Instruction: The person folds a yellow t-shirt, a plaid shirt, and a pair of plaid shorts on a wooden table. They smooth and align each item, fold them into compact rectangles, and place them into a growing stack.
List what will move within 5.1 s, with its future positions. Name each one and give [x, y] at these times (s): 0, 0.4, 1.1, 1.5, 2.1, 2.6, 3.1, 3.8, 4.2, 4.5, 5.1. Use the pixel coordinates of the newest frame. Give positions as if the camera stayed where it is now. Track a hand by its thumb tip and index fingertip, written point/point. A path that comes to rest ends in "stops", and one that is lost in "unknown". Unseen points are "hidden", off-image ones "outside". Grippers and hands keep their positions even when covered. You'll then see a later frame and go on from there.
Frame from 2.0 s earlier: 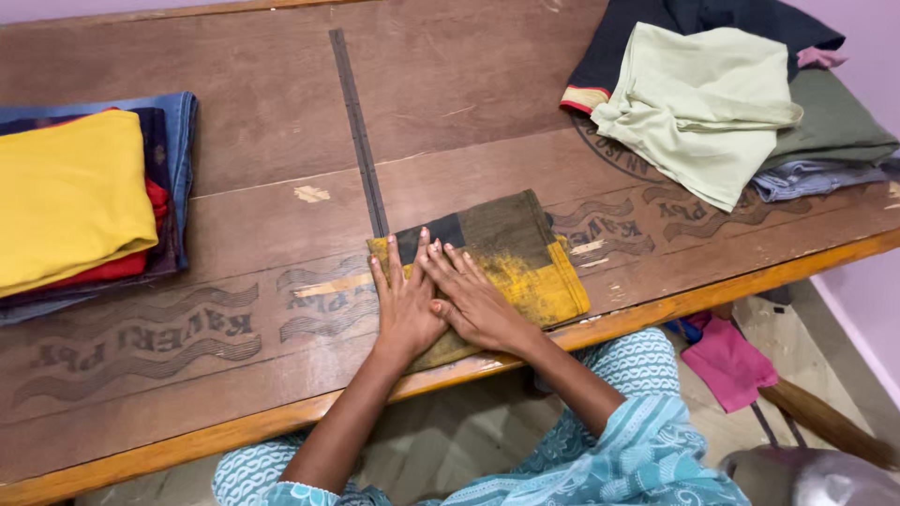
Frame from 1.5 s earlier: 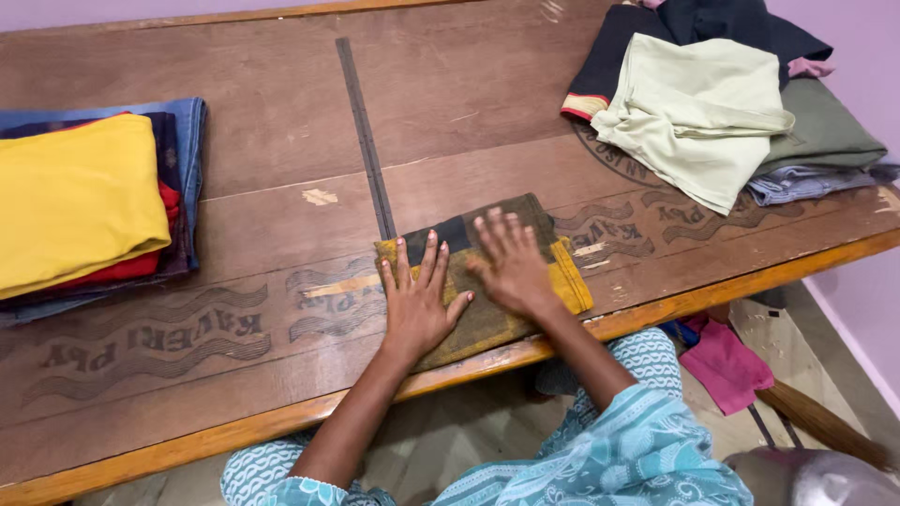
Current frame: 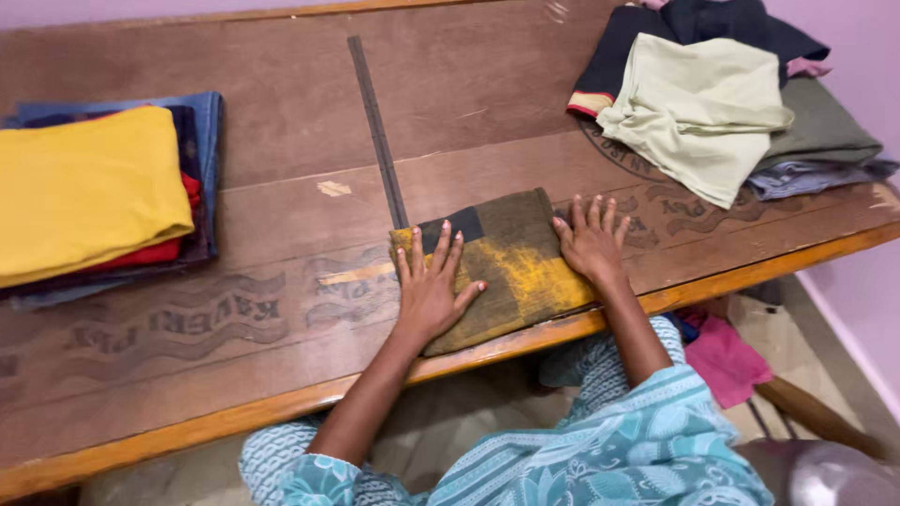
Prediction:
olive and yellow patterned t-shirt: [492, 270] [492, 270] [492, 270] [492, 270] [426, 266] outside [34, 185] stops
plaid shirt with gray collar: hidden hidden hidden hidden outside outside outside outside [473, 209] [511, 239] [456, 232]
left hand: [482, 285]/[457, 235] [506, 314]/[484, 258] [510, 332]/[508, 289] [480, 320]/[499, 276] [381, 249]/[381, 237] outside outside outside [460, 275]/[469, 249] [448, 267]/[450, 254] [479, 287]/[435, 208]
right hand: [557, 219]/[579, 193] [518, 272]/[528, 235] [517, 266]/[529, 231] [528, 262]/[533, 230] [594, 224]/[593, 209] [586, 225]/[586, 211] [577, 214]/[573, 206] [565, 230]/[560, 216] [550, 235]/[547, 218] [556, 237]/[550, 214] [491, 306]/[480, 272]

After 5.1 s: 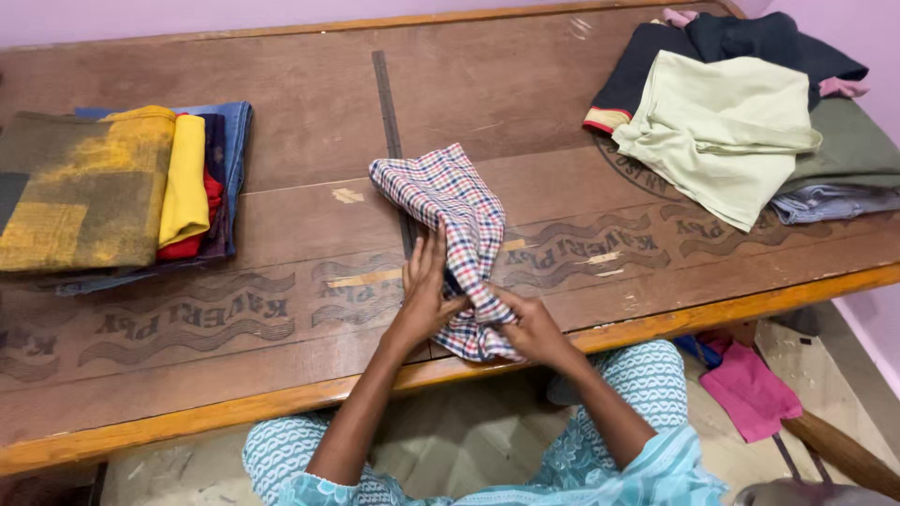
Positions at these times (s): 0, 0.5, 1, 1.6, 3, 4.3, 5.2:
plaid shirt with gray collar: [457, 246] [549, 291] [491, 276] [497, 289] [489, 248] [503, 257] [496, 284]
left hand: [479, 301]/[435, 223] [437, 289]/[437, 283] [426, 332]/[417, 305] [385, 273]/[390, 257] [426, 270]/[423, 265] [305, 248]/[298, 237] [323, 226]/[314, 223]
right hand: [491, 320]/[482, 286] [645, 247]/[623, 235] [580, 287]/[570, 258] [600, 245]/[598, 231] [534, 273]/[539, 264] [674, 204]/[676, 188] [684, 205]/[689, 197]

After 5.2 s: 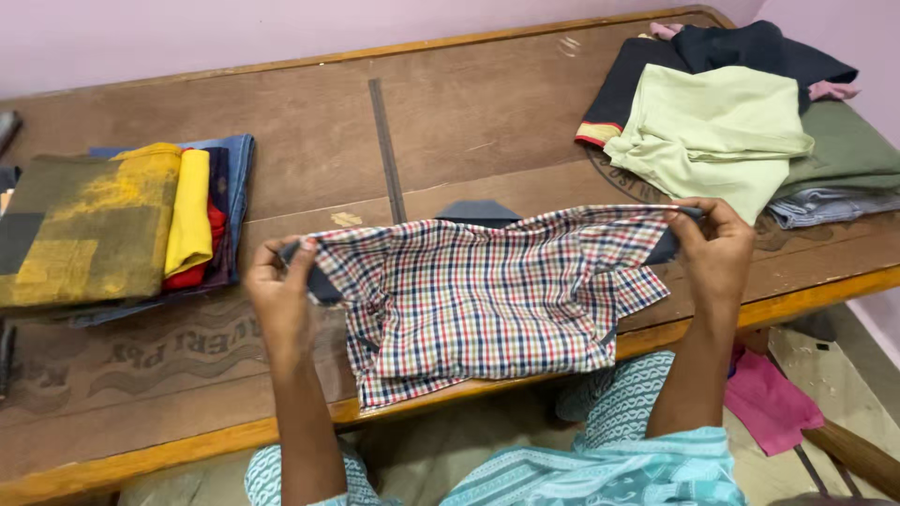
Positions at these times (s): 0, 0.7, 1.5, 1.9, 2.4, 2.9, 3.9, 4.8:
plaid shirt with gray collar: [485, 298] [481, 290] [481, 313] [519, 291] [451, 208] [464, 178] [426, 196] [499, 248]
left hand: [314, 243]/[305, 240] [504, 339]/[485, 290] [454, 343]/[440, 279] [438, 327]/[428, 293] [278, 258]/[256, 261] [271, 272]/[245, 262] [135, 124]/[112, 88] [407, 386]/[419, 362]
right hand: [669, 217]/[674, 209] [512, 328]/[490, 288] [576, 254]/[568, 234] [656, 125]/[656, 113] outside outside [812, 67]/[834, 50] [723, 208]/[729, 201]

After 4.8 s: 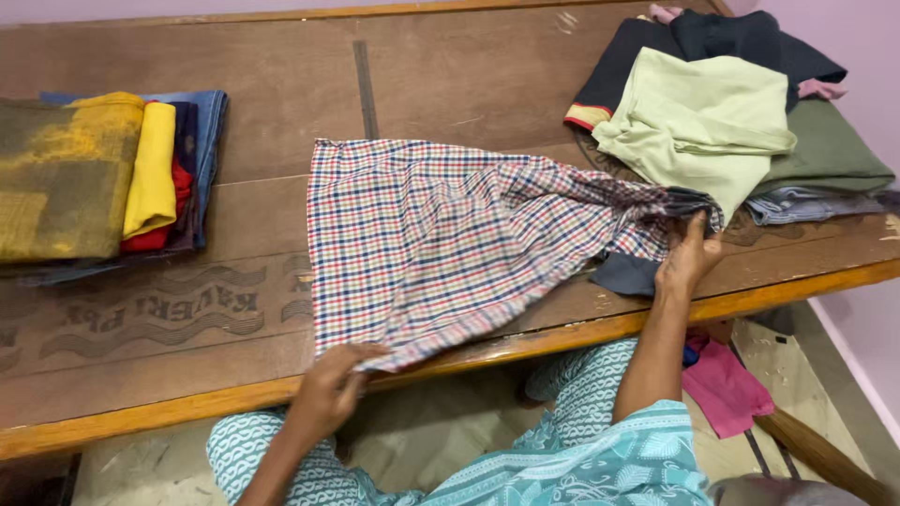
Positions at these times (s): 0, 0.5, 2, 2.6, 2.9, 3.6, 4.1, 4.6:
plaid shirt with gray collar: [471, 239] [476, 272] [483, 119] [433, 257] [429, 245] stops
left hand: [362, 378]/[377, 354] [292, 260]/[286, 240] [157, 183]/[166, 181] [318, 256]/[308, 236] [338, 267]/[303, 238] [481, 243]/[462, 209] [266, 251]/[244, 227] [254, 349]/[245, 326]
right hand: [701, 213]/[707, 206] [737, 219]/[752, 212] [823, 184]/[837, 174] [593, 195]/[587, 177] [589, 199]/[618, 180] [490, 222]/[509, 191] [488, 218]/[510, 189] [488, 213]/[511, 186]

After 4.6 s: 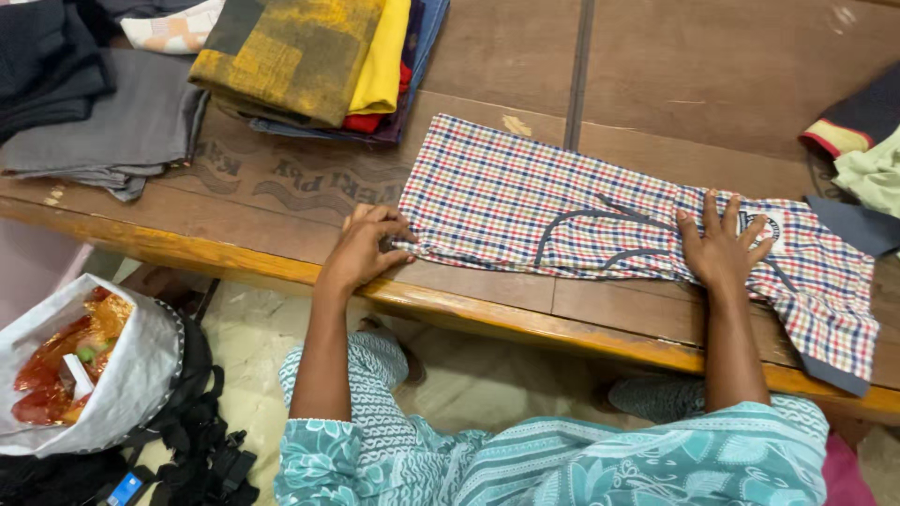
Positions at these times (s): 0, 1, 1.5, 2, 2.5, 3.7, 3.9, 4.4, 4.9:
plaid shirt with gray collar: [619, 228] [619, 228] [619, 228] [619, 228] [619, 228] [619, 228] [619, 228] [619, 228] [586, 233]
left hand: [413, 263]/[412, 239] [496, 202]/[487, 174] [505, 215]/[482, 169] [491, 221]/[468, 174] [472, 211]/[456, 175] [489, 199]/[468, 157] [486, 199]/[465, 159] [534, 241]/[531, 205] [803, 382]/[841, 305]
right hand: [679, 213]/[711, 192] [667, 213]/[696, 189] [690, 221]/[714, 198] [678, 218]/[705, 197] [678, 219]/[703, 199] [706, 250]/[741, 226] [731, 239]/[755, 219] [783, 338]/[799, 351] [854, 322]/[874, 291]

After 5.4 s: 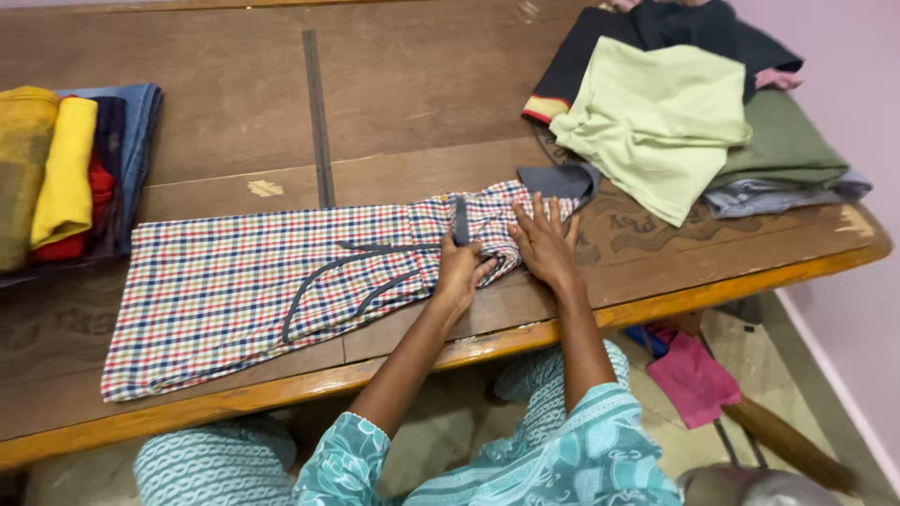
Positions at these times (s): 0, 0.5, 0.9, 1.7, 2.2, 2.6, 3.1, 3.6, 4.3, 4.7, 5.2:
plaid shirt with gray collar: [349, 274] [349, 273] [349, 273] [334, 277] stops
left hand: [477, 241]/[457, 225] [516, 243]/[505, 207] [518, 257]/[509, 221] [557, 206]/[532, 160] [524, 204]/[536, 199] [545, 218]/[543, 191] [550, 215]/[537, 184] [549, 213]/[530, 175] [550, 213]/[519, 171] [535, 208]/[520, 169] [529, 209]/[517, 171]
right hand: [509, 228]/[514, 199] [519, 229]/[522, 201] [597, 174]/[632, 178] [616, 202]/[608, 184] [617, 207]/[609, 200] [576, 205]/[571, 179] [566, 205]/[571, 190] [587, 195]/[625, 190] [579, 195]/[610, 215] [573, 190]/[589, 201] [543, 204]/[559, 211]

